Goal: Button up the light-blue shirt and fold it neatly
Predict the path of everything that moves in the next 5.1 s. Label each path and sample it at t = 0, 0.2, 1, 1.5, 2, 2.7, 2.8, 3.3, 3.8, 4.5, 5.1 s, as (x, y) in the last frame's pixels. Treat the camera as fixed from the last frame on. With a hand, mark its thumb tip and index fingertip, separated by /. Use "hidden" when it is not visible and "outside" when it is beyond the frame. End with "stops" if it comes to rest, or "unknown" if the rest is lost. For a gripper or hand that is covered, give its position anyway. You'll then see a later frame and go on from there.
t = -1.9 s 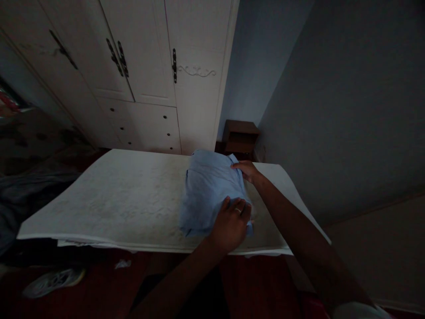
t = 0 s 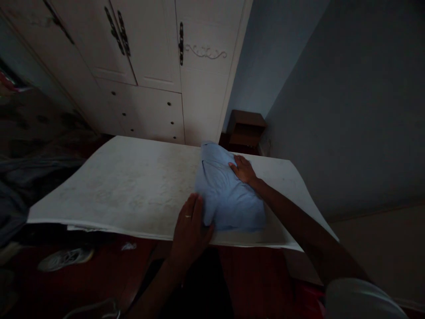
left hand: (210, 219)/(202, 196) (215, 224)/(203, 194) (192, 221)/(208, 197) (192, 222)/(208, 204) (223, 189)/(221, 177) (226, 217)/(229, 191) (226, 220)/(231, 195) (227, 242)/(237, 210) (227, 242)/(235, 209) (232, 239)/(235, 210) (248, 250)/(252, 216)
right hand: (230, 164)/(233, 156) (229, 164)/(234, 156) (231, 170)/(236, 162) (236, 172)/(240, 163) (197, 147)/(202, 139) (202, 151)/(204, 146) (202, 151)/(205, 146) (203, 151)/(206, 146) (197, 151)/(205, 142) (200, 160)/(210, 151) (229, 173)/(236, 163)

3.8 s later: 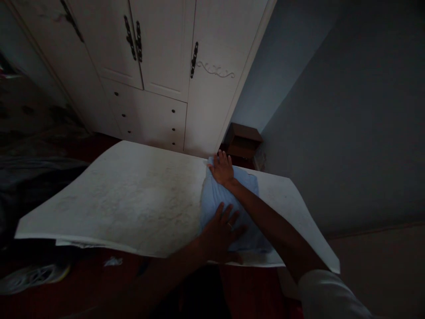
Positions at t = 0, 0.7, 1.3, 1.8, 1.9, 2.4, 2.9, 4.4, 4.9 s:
left hand: (242, 263)/(248, 227) (247, 260)/(247, 228) (262, 272)/(263, 235) (258, 287)/(265, 248) (257, 255)/(256, 224) (232, 208)/(225, 190) (231, 210)/(227, 192) (203, 204)/(204, 200) (205, 205)/(206, 205)
right hand: (208, 164)/(215, 155) (212, 173)/(219, 165) (238, 188)/(243, 179) (243, 186)/(247, 177) (243, 183)/(251, 175) (229, 173)/(236, 168) (231, 172)/(237, 167) unknown

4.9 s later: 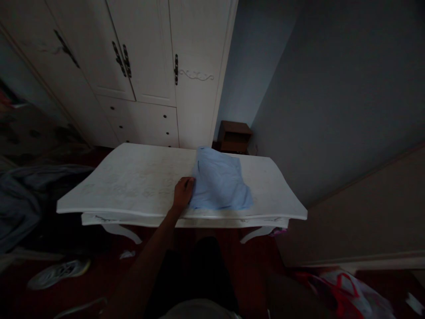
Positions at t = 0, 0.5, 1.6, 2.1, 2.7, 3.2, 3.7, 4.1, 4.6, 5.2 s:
left hand: (192, 179)/(195, 180) (192, 183)/(193, 182) (192, 206)/(194, 193) (195, 204)/(195, 189) (191, 204)/(206, 191) (192, 215)/(200, 204) (182, 197)/(181, 194) (190, 194)/(188, 197) (191, 194)/(188, 199) (197, 192)/(193, 199)

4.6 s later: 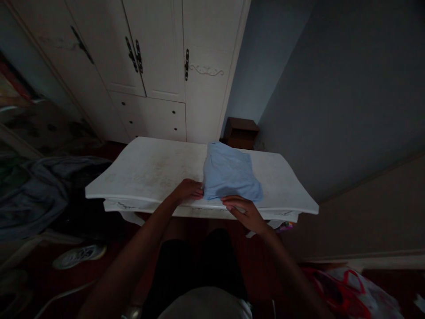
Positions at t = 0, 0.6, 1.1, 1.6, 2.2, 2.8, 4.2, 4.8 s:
light-blue shirt: (230, 173) (231, 174) (231, 173) (230, 170) (220, 176) (219, 179) (272, 176) (272, 173)
left hand: (206, 185)/(203, 189) (211, 183)/(208, 190) (218, 182)/(215, 186) (213, 174)/(211, 175) (192, 185)/(189, 187) (196, 190)/(193, 194) (262, 195)/(244, 181) (281, 206)/(283, 192)
right hand: (228, 207)/(221, 205) (217, 213)/(210, 211) (212, 212)/(208, 209) (253, 194)/(246, 194) (243, 178)/(240, 181) (230, 162)/(233, 161) (276, 154)/(278, 154) (245, 152)/(243, 147)

